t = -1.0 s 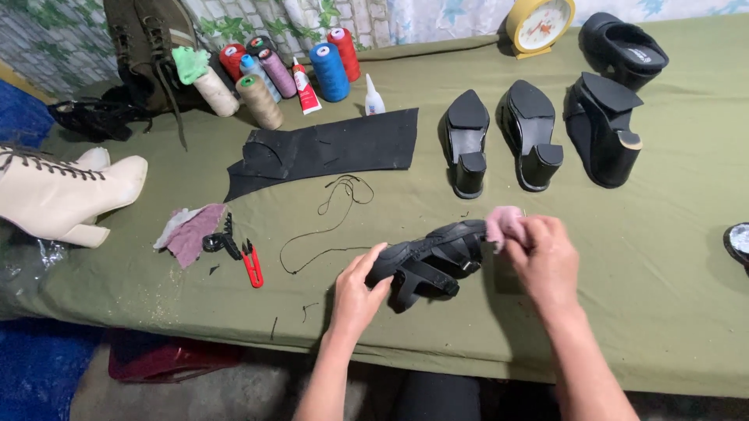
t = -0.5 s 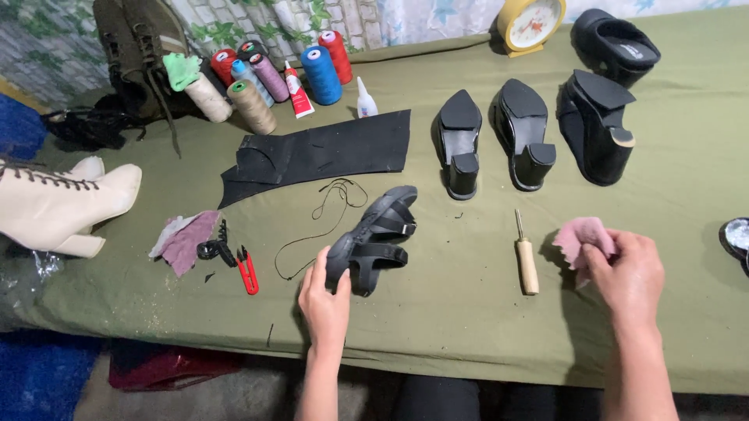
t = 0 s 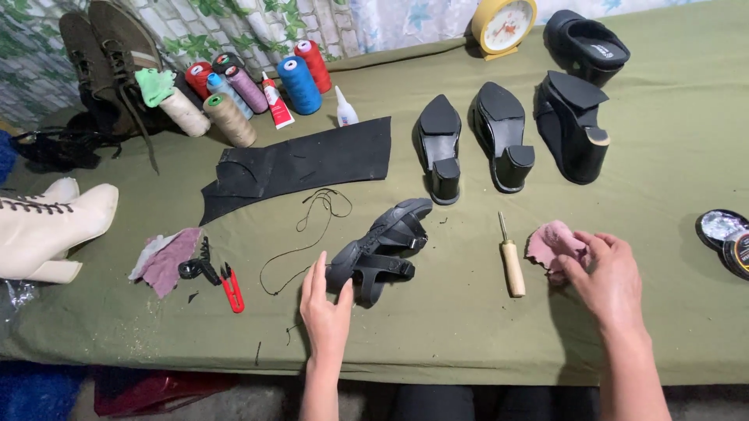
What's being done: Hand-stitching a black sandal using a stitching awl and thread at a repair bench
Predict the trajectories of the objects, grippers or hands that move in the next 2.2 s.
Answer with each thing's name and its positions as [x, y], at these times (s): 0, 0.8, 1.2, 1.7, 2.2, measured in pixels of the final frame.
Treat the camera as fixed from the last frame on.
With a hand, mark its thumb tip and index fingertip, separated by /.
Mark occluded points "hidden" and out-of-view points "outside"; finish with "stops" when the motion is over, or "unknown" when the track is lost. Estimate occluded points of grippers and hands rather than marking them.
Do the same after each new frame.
crumpled pink cloth: [555, 248] [548, 245] [549, 244] [589, 244] [564, 242]
left hand: [346, 283]/[323, 254] [344, 289]/[320, 259] [347, 291]/[324, 261] [352, 296]/[327, 263] [354, 304]/[326, 269]
right hand: [562, 258]/[578, 234] [548, 265]/[565, 232] [546, 254]/[562, 244] [598, 253]/[607, 251] [576, 251]/[588, 243]

